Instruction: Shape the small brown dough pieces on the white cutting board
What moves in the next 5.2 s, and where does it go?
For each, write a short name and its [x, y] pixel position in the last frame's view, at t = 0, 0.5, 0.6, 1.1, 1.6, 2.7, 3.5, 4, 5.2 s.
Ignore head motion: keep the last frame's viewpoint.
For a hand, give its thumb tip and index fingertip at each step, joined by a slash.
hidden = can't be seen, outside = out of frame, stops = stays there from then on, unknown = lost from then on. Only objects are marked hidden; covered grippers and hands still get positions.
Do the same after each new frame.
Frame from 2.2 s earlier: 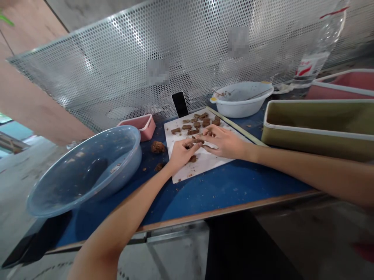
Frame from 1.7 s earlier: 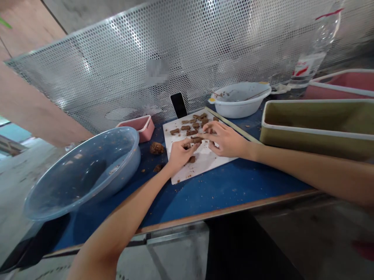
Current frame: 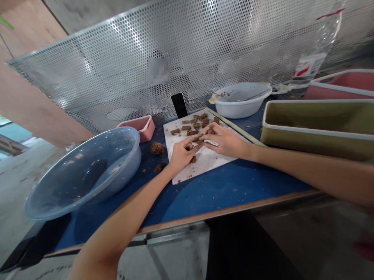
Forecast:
small brown dough piece: [199, 142] [206, 153] [206, 155] [206, 155] [206, 155] [206, 155] [206, 153] [206, 153] [205, 147]
left hand: [203, 145]/[200, 140] [190, 138]/[187, 135] [188, 136]/[185, 135] [169, 132]/[170, 135] [173, 135]/[171, 136] [173, 133]/[174, 136] [176, 133]/[176, 136] [178, 133]/[178, 136] [202, 145]/[202, 137]
right hand: [204, 144]/[200, 141] [207, 153]/[207, 152] [204, 145]/[202, 146] [186, 140]/[182, 133] [183, 146]/[180, 134] [198, 147]/[201, 145] [205, 156]/[209, 152] [206, 156]/[209, 151] [203, 148]/[201, 141]

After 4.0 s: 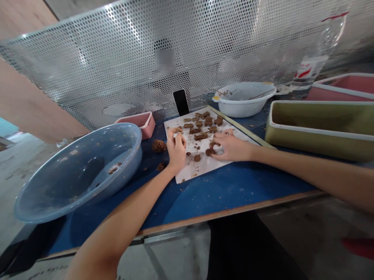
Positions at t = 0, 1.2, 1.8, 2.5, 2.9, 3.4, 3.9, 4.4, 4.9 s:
small brown dough piece: [209, 152] [209, 145] [209, 144] [208, 141] stops
left hand: [182, 130]/[181, 133] [207, 143]/[206, 136] [206, 142]/[203, 135] [210, 143]/[204, 131] [211, 143]/[202, 132] [206, 140]/[203, 135] [208, 142]/[206, 141] stops
right hand: [209, 155]/[212, 150] [208, 146]/[205, 139] [211, 144]/[203, 135] [209, 146]/[206, 138] [209, 145]/[206, 139] [210, 145]/[205, 139] [210, 146]/[206, 140] [211, 146]/[206, 142] [211, 142]/[210, 142]

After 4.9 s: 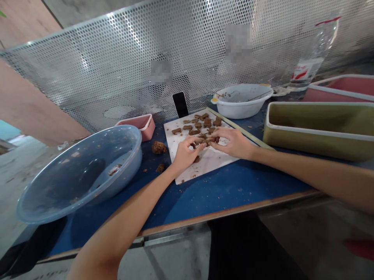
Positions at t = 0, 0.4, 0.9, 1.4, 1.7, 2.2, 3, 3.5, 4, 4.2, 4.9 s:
small brown dough piece: [207, 142] [208, 144] [207, 146] [208, 146] [208, 146] [205, 151] stops
left hand: [208, 143]/[205, 143] [208, 145]/[204, 135] [210, 149]/[206, 140] [212, 150]/[204, 134] [211, 151]/[205, 134] [202, 151]/[207, 136] [210, 154]/[206, 151] [210, 154]/[207, 153] [210, 154]/[206, 154] [210, 154]/[206, 154] [206, 155]/[207, 150]
right hand: [210, 143]/[209, 143] [211, 146]/[210, 146] [211, 149]/[208, 145] [211, 150]/[208, 145] [211, 149]/[208, 145] [259, 104]/[263, 109] [236, 133]/[231, 130] [214, 157]/[208, 156] [213, 158]/[207, 155] [213, 158]/[208, 156] [217, 154]/[210, 154]

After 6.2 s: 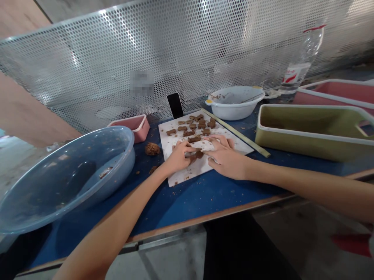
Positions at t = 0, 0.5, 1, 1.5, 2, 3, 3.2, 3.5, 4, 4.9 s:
left hand: [197, 156]/[201, 153] [202, 156]/[199, 155] [201, 156]/[200, 155] [200, 156]/[200, 155] [196, 157]/[201, 153] [202, 159]/[200, 156] [203, 157]/[199, 157] [202, 156]/[198, 158] [204, 156]/[200, 157] [183, 144]/[188, 142]
right hand: [208, 158]/[204, 156] [208, 160]/[201, 155] [205, 160]/[198, 154] [202, 165]/[197, 152] [204, 157]/[203, 152] [208, 160]/[202, 150] [207, 162]/[201, 151] [206, 167]/[201, 156] [204, 164]/[198, 152] [206, 163]/[198, 153]

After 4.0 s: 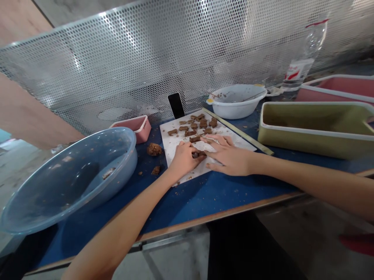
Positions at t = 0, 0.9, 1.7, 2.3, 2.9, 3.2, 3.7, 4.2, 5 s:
small brown dough piece: [199, 154] [201, 154] [202, 154] [197, 153] [198, 153] [199, 153] [198, 153] [199, 141] [198, 140]
left hand: [206, 155]/[202, 156] [185, 144]/[190, 142] [197, 157]/[207, 153] [199, 158]/[197, 153] [203, 156]/[197, 156] [203, 156]/[197, 156] [203, 155]/[199, 154] [200, 146]/[198, 141] [199, 143]/[200, 142]
right hand: [206, 163]/[200, 152] [208, 163]/[200, 153] [210, 147]/[203, 139] [210, 151]/[205, 145] [206, 163]/[201, 156] [206, 164]/[202, 157] [210, 148]/[211, 152] [211, 152]/[197, 131] [213, 148]/[197, 129]

